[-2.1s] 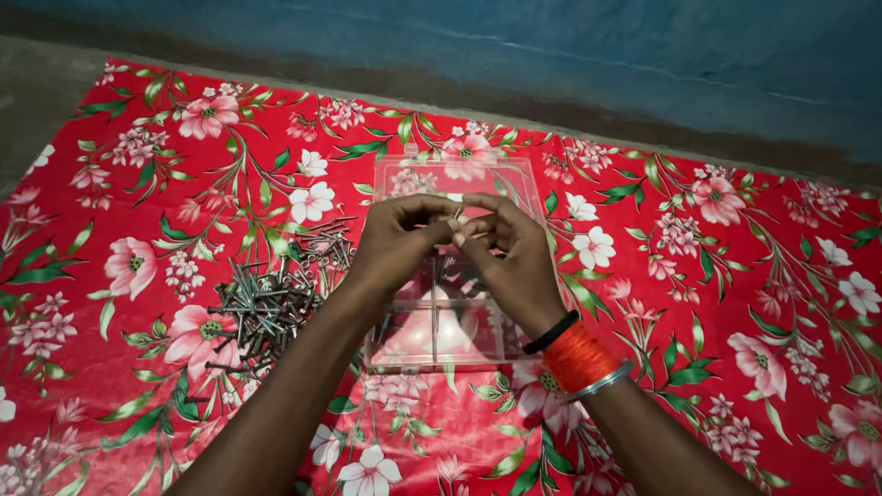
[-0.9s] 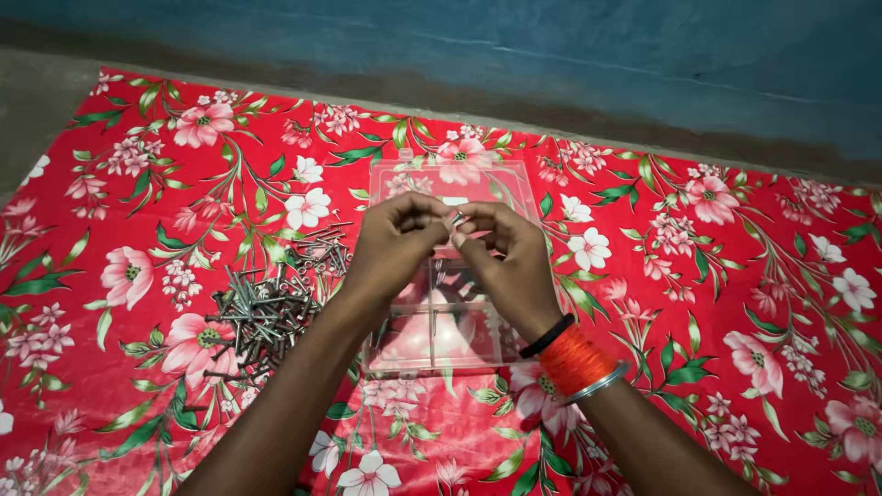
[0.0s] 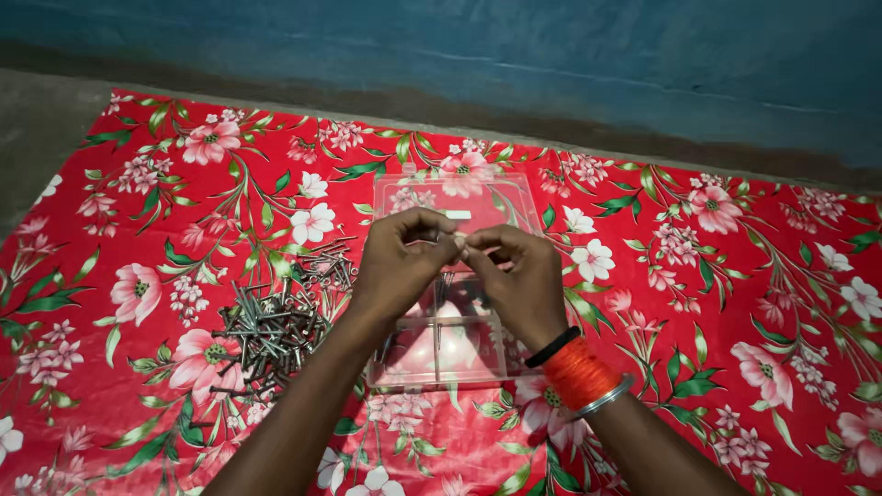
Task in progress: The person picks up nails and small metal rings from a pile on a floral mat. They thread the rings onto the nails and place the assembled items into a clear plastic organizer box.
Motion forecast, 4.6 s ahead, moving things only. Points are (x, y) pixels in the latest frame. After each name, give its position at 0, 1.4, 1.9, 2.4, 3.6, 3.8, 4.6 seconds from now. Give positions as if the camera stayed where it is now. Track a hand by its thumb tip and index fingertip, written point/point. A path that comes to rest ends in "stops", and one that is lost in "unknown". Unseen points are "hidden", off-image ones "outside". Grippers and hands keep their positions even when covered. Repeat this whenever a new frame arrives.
steel nail: (452, 236) (465, 242) (479, 246) (467, 245) (444, 238) (451, 239) (474, 242)
small metal ring: (460, 240) hidden hidden hidden (460, 243) (465, 242) (483, 242)
left hand: (453, 243)/(455, 235) (447, 237)/(457, 226) (466, 272)/(481, 257) (452, 250)/(450, 251) (452, 248)/(450, 228) (457, 252)/(462, 238) (464, 250)/(462, 239)
right hand: (466, 250)/(466, 243) (485, 248)/(459, 249) (490, 236)/(481, 234) (491, 241)/(486, 232) (471, 251)/(474, 244) (475, 247)/(476, 242) (482, 240)/(486, 223)

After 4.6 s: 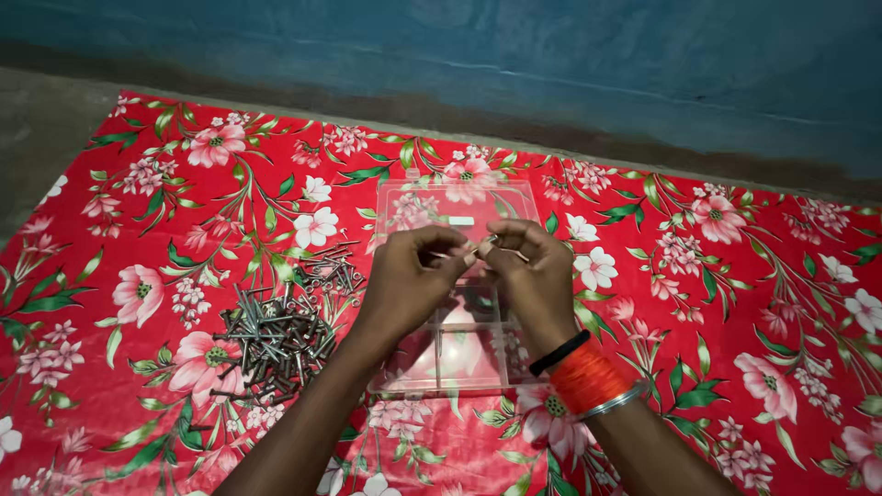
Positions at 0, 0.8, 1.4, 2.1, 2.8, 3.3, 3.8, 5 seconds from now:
left hand: (468, 255)/(466, 243) (463, 251)/(470, 237) (463, 255)/(459, 225) (455, 253)/(472, 237) (459, 241)/(453, 225) (460, 238)/(453, 224) (456, 244)/(464, 232) (462, 259)/(466, 245)
right hand: (486, 245)/(490, 227) (480, 250)/(469, 248) (481, 253)/(481, 240) (481, 245)/(471, 240) (487, 240)/(478, 230) (475, 249)/(465, 245) (488, 238)/(476, 241) (492, 243)/(483, 238)

